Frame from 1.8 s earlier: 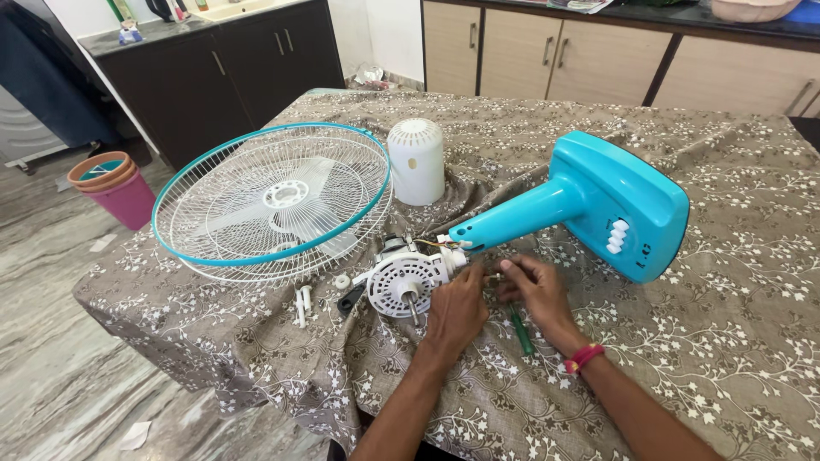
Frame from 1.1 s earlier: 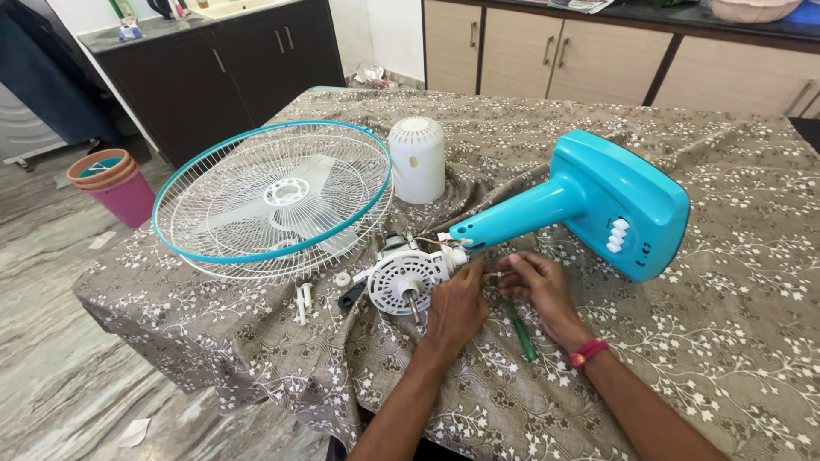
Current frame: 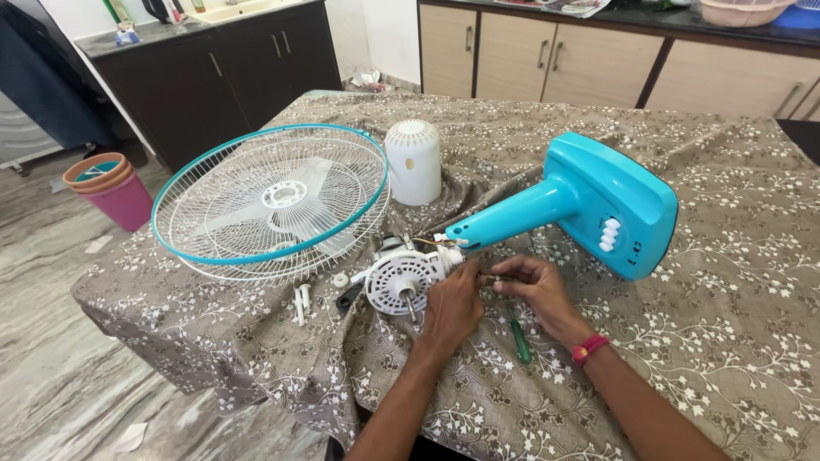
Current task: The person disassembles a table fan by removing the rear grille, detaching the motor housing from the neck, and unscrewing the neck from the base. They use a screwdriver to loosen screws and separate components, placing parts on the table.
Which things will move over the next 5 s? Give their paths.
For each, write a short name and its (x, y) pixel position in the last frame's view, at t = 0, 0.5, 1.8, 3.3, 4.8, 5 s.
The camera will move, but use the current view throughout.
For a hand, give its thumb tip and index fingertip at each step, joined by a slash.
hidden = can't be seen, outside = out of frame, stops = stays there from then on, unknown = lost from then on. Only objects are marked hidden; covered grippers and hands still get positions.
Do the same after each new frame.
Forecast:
small metal bolt: (488, 277) (485, 273) (488, 271) (486, 270) (502, 265) (505, 265)
left hand: (476, 282)/(476, 277) (476, 280)/(479, 271) (476, 278)/(475, 271) (473, 274)/(471, 270) (473, 256)/(467, 243) (488, 244)/(471, 220)
right hand: (499, 285)/(498, 270) (497, 281)/(493, 273) (503, 263)/(490, 270) (505, 275)/(497, 267) (508, 258)/(499, 251) (509, 257)/(504, 253)

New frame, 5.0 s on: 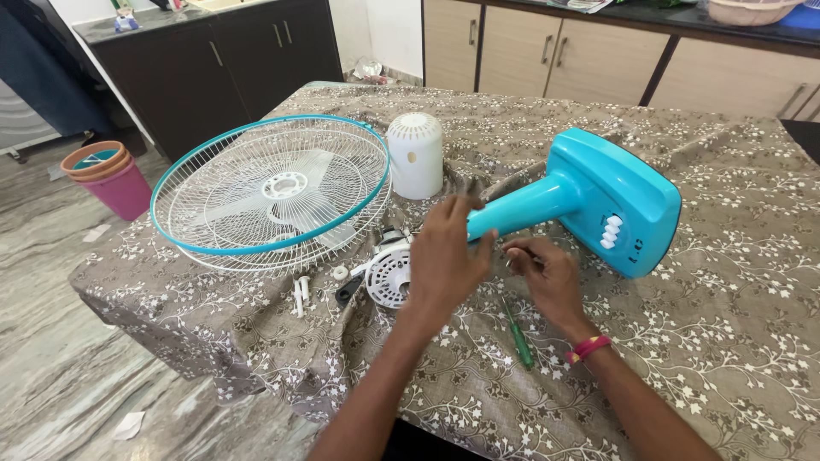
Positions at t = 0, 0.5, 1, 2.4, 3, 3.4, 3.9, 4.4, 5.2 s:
turquoise fan stand with attached motor: (560, 196) (560, 197) (569, 196) (588, 190) stops
small metal bolt: (505, 259) (498, 267) hidden hidden hidden (516, 223) (487, 216) hidden hidden
left hand: (489, 237)/(472, 213) (454, 271)/(436, 247) (455, 262)/(445, 247) (479, 253)/(475, 185) (471, 254)/(472, 187) (466, 259)/(462, 187) (470, 263)/(459, 199) (471, 259)/(462, 203) (463, 243)/(480, 202)
right hand: (509, 251)/(504, 246) (498, 258)/(495, 253) (510, 246)/(512, 247) (572, 216)/(571, 227) (573, 215)/(569, 217) (521, 231)/(520, 217) (485, 231)/(488, 223) (486, 232)/(487, 218) (536, 315)/(521, 296)

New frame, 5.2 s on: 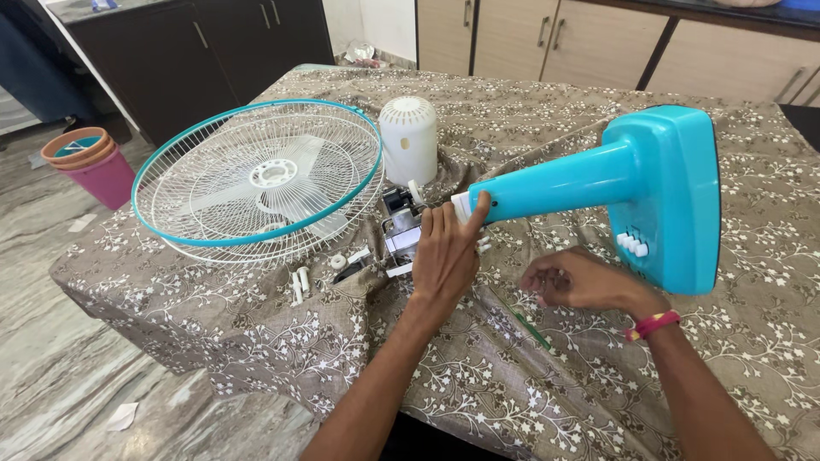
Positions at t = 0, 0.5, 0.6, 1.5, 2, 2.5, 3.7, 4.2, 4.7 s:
turquoise fan stand with attached motor: (589, 177) (597, 193) (598, 192) (592, 183) (593, 182) (594, 182) (580, 173) stops
right hand: (536, 307)/(521, 287) (512, 247)/(510, 241) (509, 236)/(504, 230) (497, 206)/(493, 201) (498, 211)/(495, 199) (507, 214)/(498, 198) (512, 198)/(486, 201) stops

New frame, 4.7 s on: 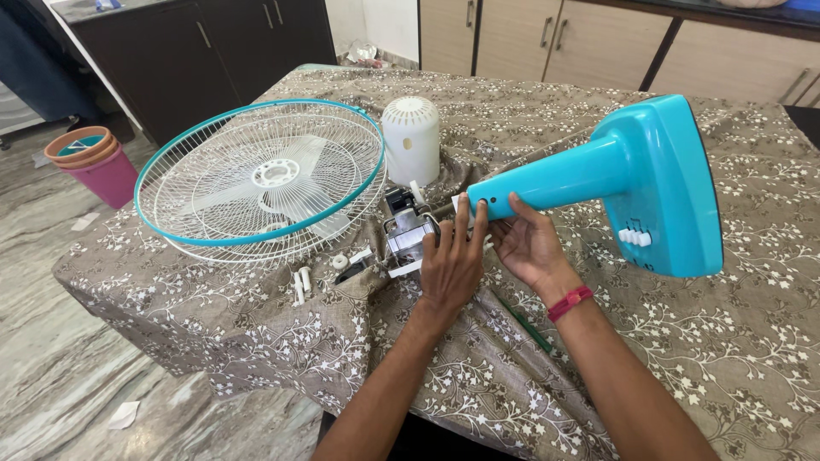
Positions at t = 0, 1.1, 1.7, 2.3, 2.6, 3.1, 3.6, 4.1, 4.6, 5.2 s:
green-handled screwdriver: (529, 329) (529, 329) (529, 329) (529, 329) (542, 343) (475, 226) (455, 196) (478, 188) (484, 182) (462, 205)
left hand: (467, 234)/(476, 202) (469, 238)/(474, 204) (485, 229)/(473, 212) (536, 346)/(526, 321) (533, 356)/(542, 337) (482, 233)/(485, 217) (449, 200)/(449, 178) (476, 195)/(482, 161) (485, 189)/(486, 160) (496, 193)/(453, 199)
right hand: (513, 197)/(493, 196) (505, 203)/(492, 200) stops

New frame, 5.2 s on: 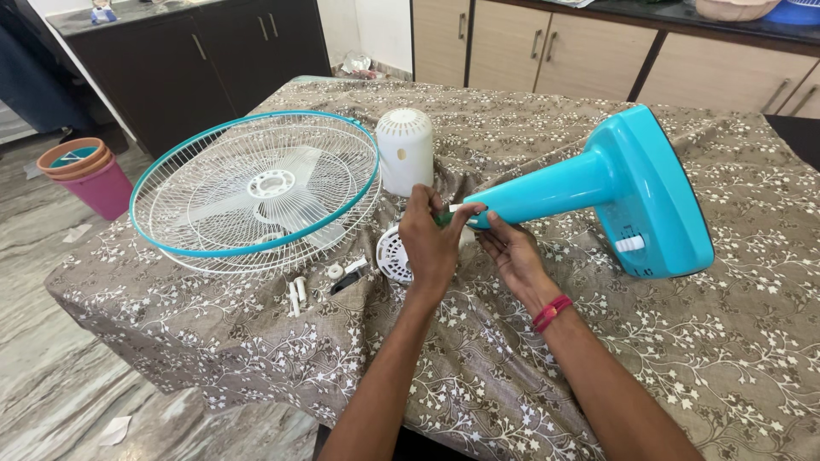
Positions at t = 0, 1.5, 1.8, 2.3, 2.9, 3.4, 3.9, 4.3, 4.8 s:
green-handled screwdriver: (446, 216) (468, 190) (472, 189) (467, 202) (457, 200) (460, 192) (459, 200) (458, 205) (459, 209)
left hand: (481, 202)/(439, 209) (478, 193)/(480, 174) (477, 192)/(476, 169) (472, 199)/(482, 182) (470, 197)/(454, 181) (457, 198)/(459, 165) (465, 190)/(464, 175) (470, 201)/(477, 175) (470, 205)/(481, 186)

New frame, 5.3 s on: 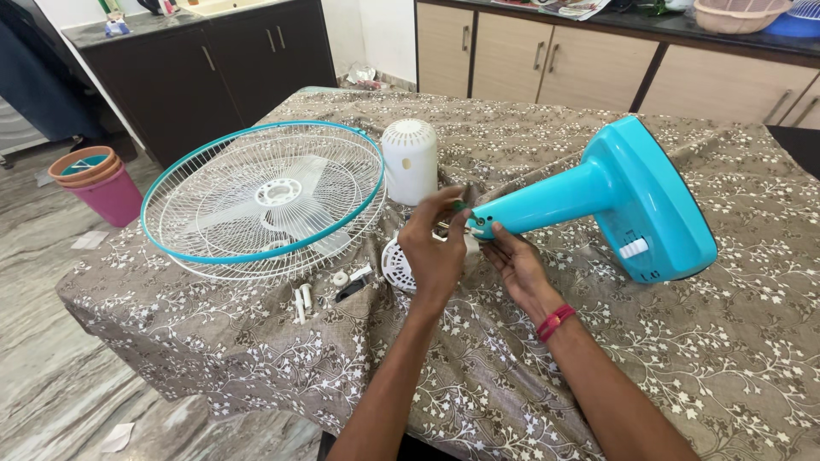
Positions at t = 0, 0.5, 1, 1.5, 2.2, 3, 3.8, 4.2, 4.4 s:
green-handled screwdriver: (460, 207) (469, 224) (473, 223) (461, 209) (465, 209) (466, 214) (457, 192) (446, 181) (450, 180)
left hand: (467, 214)/(459, 191) (489, 222)/(475, 207) (488, 223)/(487, 198) (468, 209)/(463, 198) (471, 205)/(478, 181) (482, 211)/(486, 188) (467, 200)/(461, 194) (460, 194)/(452, 203) (463, 204)/(455, 208)

